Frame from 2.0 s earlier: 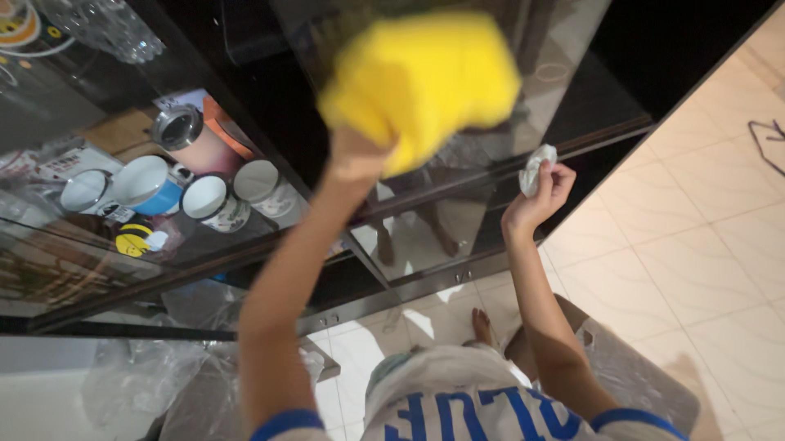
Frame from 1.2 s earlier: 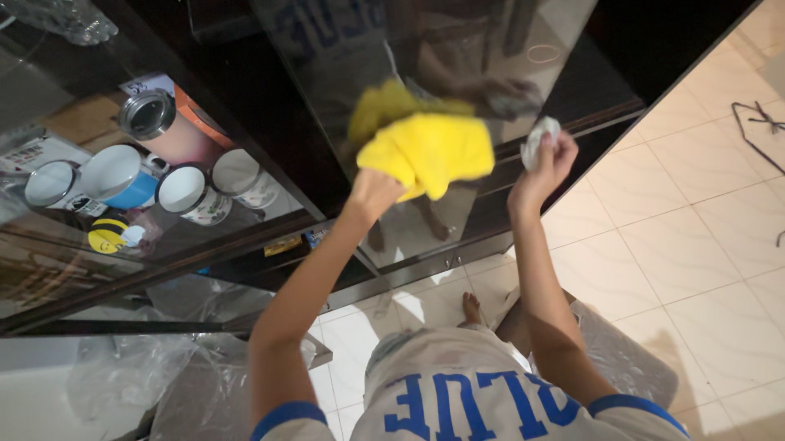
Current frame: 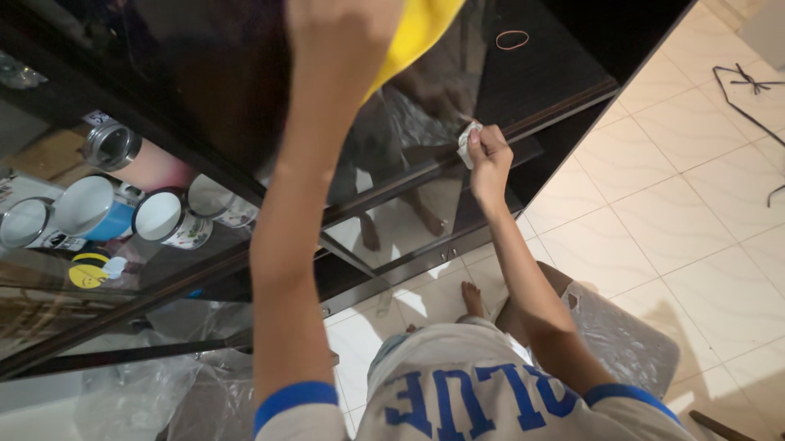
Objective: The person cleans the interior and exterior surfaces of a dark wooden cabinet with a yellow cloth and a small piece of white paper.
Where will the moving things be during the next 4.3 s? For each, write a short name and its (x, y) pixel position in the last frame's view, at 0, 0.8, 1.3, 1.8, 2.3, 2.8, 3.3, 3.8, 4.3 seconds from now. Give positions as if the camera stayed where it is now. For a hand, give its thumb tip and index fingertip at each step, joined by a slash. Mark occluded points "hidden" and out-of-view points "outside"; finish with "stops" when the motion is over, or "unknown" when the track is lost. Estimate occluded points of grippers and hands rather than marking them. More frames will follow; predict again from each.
yellow cloth: (420, 27) (435, 232) (443, 251) (452, 228) (451, 225) (456, 225) (445, 227) (443, 238) (440, 242)
small piece of white paper: (469, 143) (538, 93) (443, 135) (447, 120) (450, 118) (450, 118) (450, 118) (487, 90) (463, 89)
pink rubber band: (512, 39) (512, 39) (512, 39) (512, 39) (512, 39) (464, 43) (483, 194) (496, 292) (496, 292)
sliding glass cabinet door: (337, 86) (254, 92) stops
left hand: (374, 25)/(372, 23) (431, 251)/(435, 231) (434, 231)/(442, 228) (454, 207)/(466, 205) (449, 207)/(461, 203) (451, 208)/(463, 204) (446, 205)/(459, 199) (444, 224)/(457, 217) (440, 225)/(453, 217)
right hand: (471, 131)/(466, 143) (528, 108)/(535, 107) (448, 164)/(435, 157) (477, 166)/(449, 143) (483, 83)/(487, 70) (473, 66)/(475, 59) (510, 135)/(509, 130) (493, 127)/(488, 110) (466, 117)/(461, 106)

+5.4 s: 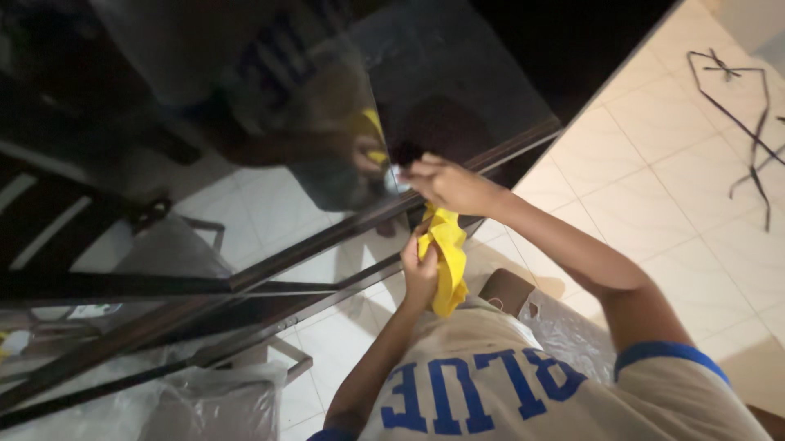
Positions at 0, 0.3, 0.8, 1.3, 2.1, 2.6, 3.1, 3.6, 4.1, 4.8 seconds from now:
yellow cloth: (446, 257) (438, 251) (419, 264) (389, 273) (404, 239) (402, 229) (405, 189) (405, 200) (404, 193) (398, 191)
small piece of white paper: (396, 179) (431, 104) (374, 128) (351, 165) (439, 90) (370, 74) (348, 104) (299, 157) (373, 56) (355, 19)
left hand: (435, 241)/(437, 222) (425, 243)/(427, 228) (407, 253)/(405, 235) (374, 271)/(369, 256) (397, 249)/(383, 234) (401, 249)/(384, 237) (422, 209)/(425, 193) (433, 200)/(421, 170) (429, 198)/(416, 169) (426, 199)/(412, 168)
right hand: (426, 182)/(412, 171) (443, 136)/(433, 126) (408, 149)/(393, 134) (402, 178)/(374, 155) (443, 123)/(440, 114) (393, 109)/(386, 101) (375, 117)/(380, 115) (337, 163)/(322, 157) (367, 90)/(391, 87) (349, 56)/(362, 31)

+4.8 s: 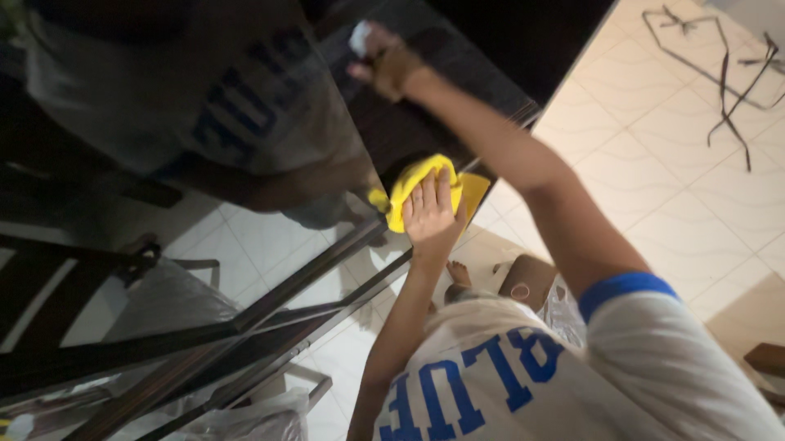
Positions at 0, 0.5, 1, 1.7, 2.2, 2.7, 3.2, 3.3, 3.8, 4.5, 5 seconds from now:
yellow cloth: (430, 191) (431, 190) (435, 191) (433, 191) (432, 189) (428, 192) (414, 199) (407, 202) (403, 205) (427, 198) (424, 193)
small piece of white paper: (362, 38) (396, 18) (387, 95) (356, 147) (371, 55) (324, 138) (273, 100) (266, 103) (325, 61) (399, 8) (374, 55)
left hand: (458, 194)/(442, 166) (456, 195)/(442, 169) (459, 193)/(444, 167) (459, 193)/(443, 165) (459, 192)/(445, 166) (454, 192)/(438, 167) (455, 195)/(435, 179) (454, 199)/(435, 183) (453, 201)/(438, 183) (455, 196)/(439, 173) (450, 191)/(435, 169)
right hand: (354, 76)/(360, 53) (410, 27)/(406, 20) (396, 86)/(384, 77) (377, 162)/(365, 154) (384, 100)/(389, 99) (345, 158)/(332, 145) (306, 125)/(300, 121) (284, 125)/(282, 125) (272, 111)/(267, 105) (396, 28)/(389, 19) (404, 71)/(402, 67)

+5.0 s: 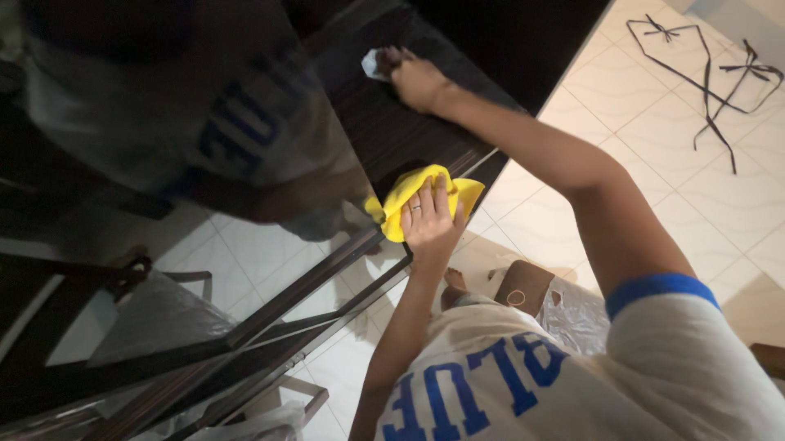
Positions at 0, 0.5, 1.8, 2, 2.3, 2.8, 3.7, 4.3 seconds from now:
small piece of white paper: (374, 64) (394, 65) (449, 94) (440, 93) (426, 25) (425, 59) (369, 68) hidden
right hand: (404, 78)/(402, 74) (427, 72)/(417, 66) (463, 99)/(458, 87) (453, 124)/(450, 109) (437, 69)/(434, 62) (444, 96)/(430, 80) (386, 95)/(366, 84) (410, 17)/(413, 19)

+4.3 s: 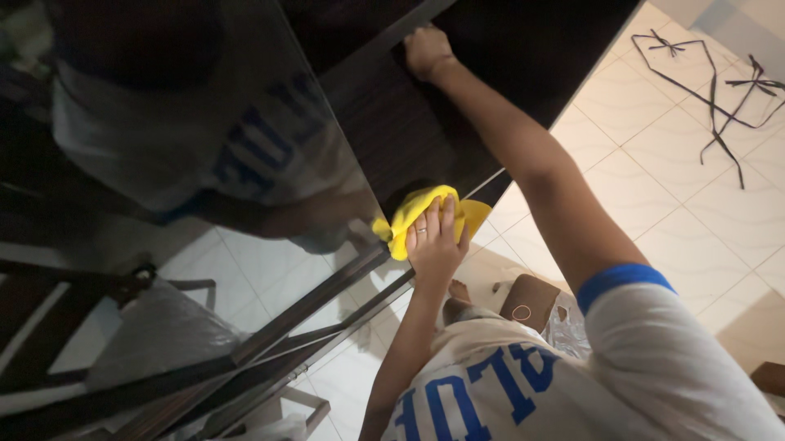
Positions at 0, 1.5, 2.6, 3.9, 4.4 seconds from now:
small piece of white paper: hidden (505, 111) (493, 144) hidden hidden
right hand: (411, 46)/(414, 47) (526, 144)/(497, 119) (512, 146)/(496, 131) (540, 137)/(524, 110) (509, 135)/(513, 104)

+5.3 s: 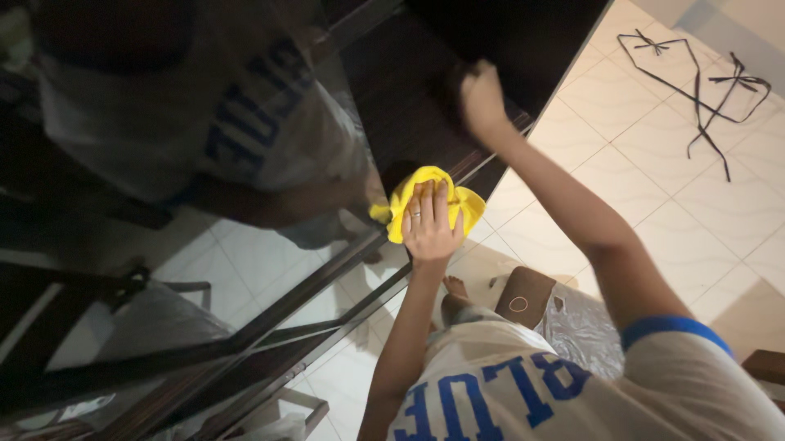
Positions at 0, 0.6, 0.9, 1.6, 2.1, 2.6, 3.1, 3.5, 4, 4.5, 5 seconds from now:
yellow cloth: (432, 203) (425, 204) (418, 199) (426, 197) (426, 199) (423, 195) stops
small piece of white paper: hidden (364, 39) (360, 43) hidden hidden (348, 34) hidden hidden hidden hidden hidden
left hand: (454, 208)/(441, 184) (444, 203)/(432, 181) (435, 194)/(418, 177) (435, 187)/(410, 175) (437, 184)/(411, 171) (441, 187)/(409, 171) (437, 190)/(405, 173) stops
right hand: (450, 98)/(450, 97) (372, 50)/(375, 46) (371, 49)/(369, 46) (340, 74)/(337, 70) (360, 54)/(351, 44) (342, 34)/(334, 23) (315, 48)/(312, 42) (320, 51)/(317, 52) (296, 80)/(279, 70) (303, 79)/(285, 71) (300, 22)/(280, 28)

